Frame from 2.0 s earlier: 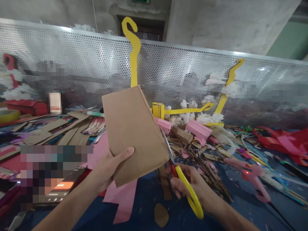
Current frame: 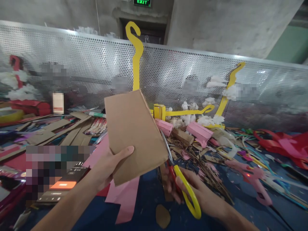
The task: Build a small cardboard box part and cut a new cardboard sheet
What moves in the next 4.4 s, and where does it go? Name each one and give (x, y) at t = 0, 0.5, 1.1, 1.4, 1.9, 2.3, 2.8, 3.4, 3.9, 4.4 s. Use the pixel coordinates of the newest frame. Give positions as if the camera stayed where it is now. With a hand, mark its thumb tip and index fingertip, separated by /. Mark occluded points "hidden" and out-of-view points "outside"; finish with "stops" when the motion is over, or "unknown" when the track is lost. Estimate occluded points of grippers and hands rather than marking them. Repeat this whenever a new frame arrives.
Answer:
brown cardboard sheet: (133, 136) (134, 137) (134, 136) (135, 136) (138, 139) (138, 139) (137, 138) (141, 142) stops
scissors with yellow and red handles: (175, 169) (176, 168) (175, 169) (180, 168) (181, 170) (180, 170) (183, 168) (181, 169) (184, 167) (181, 167)
left hand: (133, 145)/(131, 139) (134, 146)/(131, 141) (134, 146)/(130, 142) (134, 146)/(132, 142) (136, 150)/(135, 143) (137, 149)/(136, 145) (135, 149)/(134, 144) (141, 152)/(138, 142) (138, 151)/(135, 141) (137, 151)/(135, 142)
right hand: (175, 176)/(167, 180) (176, 176)/(170, 185) (173, 176)/(171, 185) (182, 179)/(173, 182) (177, 175)/(175, 190) (175, 177)/(175, 187) (181, 173)/(174, 178) (178, 175)/(176, 183) (180, 172)/(175, 179) (178, 171)/(177, 182)

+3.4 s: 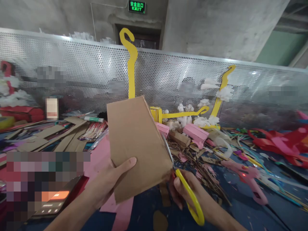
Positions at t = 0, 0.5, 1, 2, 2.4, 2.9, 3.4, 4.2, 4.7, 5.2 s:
brown cardboard sheet: (137, 146) (135, 144) (136, 146) (134, 144) (134, 143) (131, 135) (131, 137) (129, 133) stops
scissors with yellow and red handles: (177, 173) (180, 170) (177, 171) (175, 171) (174, 173) (175, 165) (179, 164) (173, 168) (173, 170) (173, 180)
left hand: (137, 156)/(134, 146) (133, 155)/(130, 145) (133, 156)/(131, 146) (131, 153)/(129, 146) (130, 155)/(128, 147) (134, 156)/(129, 144) (132, 153)/(128, 144) (132, 154)/(128, 143) (131, 154)/(127, 142) (129, 156)/(129, 145)
right hand: (174, 178)/(173, 188) (176, 175)/(172, 183) (174, 175)/(173, 186) (171, 178)/(171, 184) (169, 179)/(164, 172) (175, 174)/(178, 174) (175, 170)/(180, 172) (171, 177)/(178, 177) (170, 179)/(177, 180) (166, 190)/(174, 188)

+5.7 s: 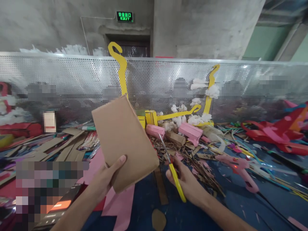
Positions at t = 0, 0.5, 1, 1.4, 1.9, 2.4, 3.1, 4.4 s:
brown cardboard sheet: (124, 141) (127, 139) (127, 140) (126, 139) (128, 141) (128, 142) (130, 155) hidden
left hand: (125, 155)/(124, 148) (127, 160)/(124, 147) (128, 158)/(125, 147) (129, 159)/(125, 148) (130, 162)/(128, 151) (130, 162)/(128, 151) (123, 154)/(125, 149) unknown
right hand: (164, 174)/(167, 167) (167, 174)/(166, 169) (167, 173)/(165, 169) (165, 173)/(166, 166) (165, 174)/(165, 169) (166, 172)/(167, 172) (163, 178)/(163, 167) (162, 177)/(166, 160)

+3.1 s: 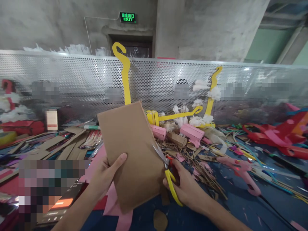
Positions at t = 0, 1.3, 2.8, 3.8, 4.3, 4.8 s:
brown cardboard sheet: (132, 155) hidden (138, 163) hidden hidden (137, 166)
scissors with yellow and red handles: (169, 168) (172, 167) (174, 167) (174, 164) (169, 165) (170, 165)
right hand: (165, 178)/(165, 167) (163, 178)/(168, 161) (164, 170)/(167, 168) (172, 171)/(172, 161) (169, 172)/(175, 177) (166, 174)/(171, 178)

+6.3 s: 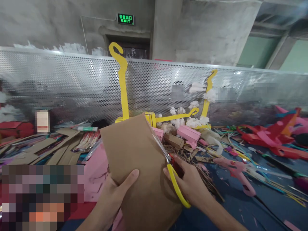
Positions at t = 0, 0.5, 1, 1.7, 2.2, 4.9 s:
brown cardboard sheet: (139, 175) (134, 173) (136, 174) (138, 178) (136, 175) (145, 183)
scissors with yellow and red handles: (171, 164) (167, 165) (167, 166) (166, 167) (167, 165) (176, 168)
left hand: (138, 169)/(132, 159) (132, 164)/(127, 156) (133, 164)/(128, 156) (132, 163)/(129, 158) (133, 165)/(130, 156) (139, 178)/(142, 167)
right hand: (165, 168)/(168, 168) (170, 173)/(173, 177) (170, 178)/(174, 179) (168, 179)/(167, 176) (169, 174)/(168, 168) (171, 171)/(166, 166)

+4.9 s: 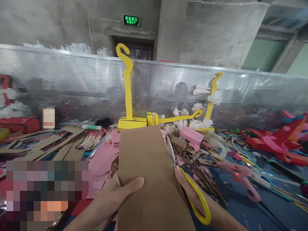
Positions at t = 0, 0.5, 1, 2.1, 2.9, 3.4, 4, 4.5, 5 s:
brown cardboard sheet: (149, 183) (150, 182) (151, 185) (153, 187) (153, 188) (155, 189) (157, 190) stops
left hand: (144, 177)/(146, 167) (146, 177)/(145, 164) (147, 183)/(146, 168) (150, 188)/(149, 169) (151, 193)/(152, 172) (153, 194)/(156, 176) (154, 198)/(157, 176) (155, 197)/(158, 175) (154, 204)/(159, 182)
right hand: (175, 172)/(170, 167) (175, 171)/(168, 174) (178, 165)/(168, 158) unknown

